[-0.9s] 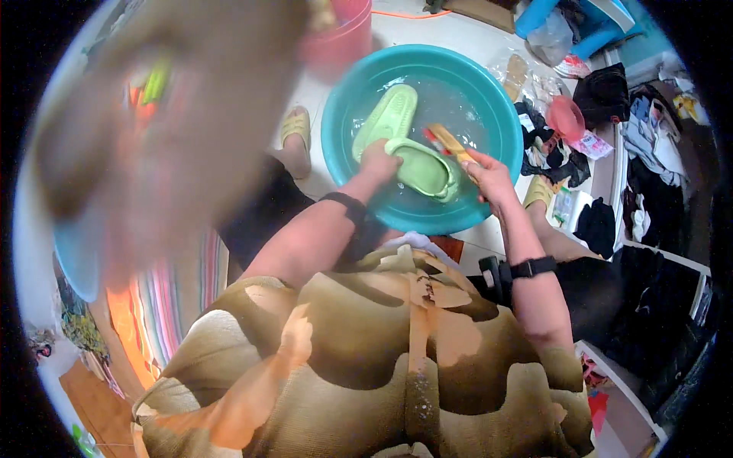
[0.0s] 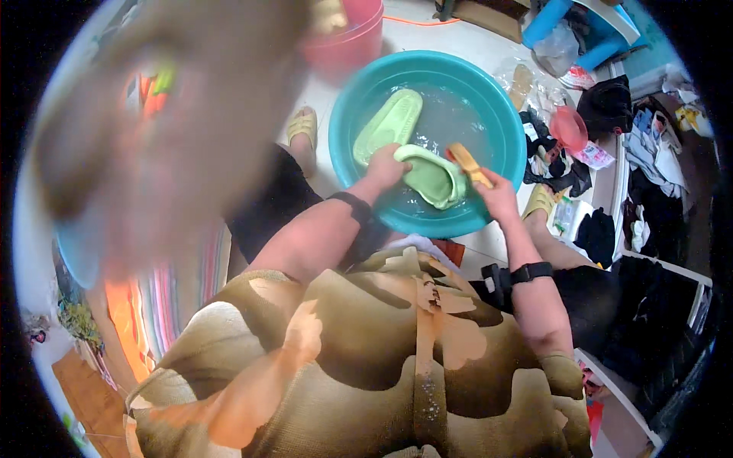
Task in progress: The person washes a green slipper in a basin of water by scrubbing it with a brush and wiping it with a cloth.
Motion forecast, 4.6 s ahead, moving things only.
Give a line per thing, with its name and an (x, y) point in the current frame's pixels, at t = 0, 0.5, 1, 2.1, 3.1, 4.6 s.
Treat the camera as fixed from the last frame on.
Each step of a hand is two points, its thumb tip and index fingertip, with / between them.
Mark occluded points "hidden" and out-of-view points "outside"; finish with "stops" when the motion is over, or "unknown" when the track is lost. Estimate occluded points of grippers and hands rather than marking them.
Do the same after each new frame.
green slipper: (432, 175) (429, 171) (427, 174) (404, 156) (422, 182) (422, 175)
wooden scrub brush with red bristles: (467, 164) (461, 152) (475, 179) (447, 151) (459, 166) (449, 166)
left hand: (409, 166)/(404, 153) (406, 166)/(402, 152) (402, 165)/(405, 152) (381, 165)/(372, 154) (391, 167)/(382, 159) (411, 160)/(390, 173)
right hand: (474, 180)/(479, 166) (476, 173)/(480, 165) (484, 194)/(489, 187) (461, 175)/(467, 164) (461, 181)/(469, 169) (459, 190)/(464, 176)

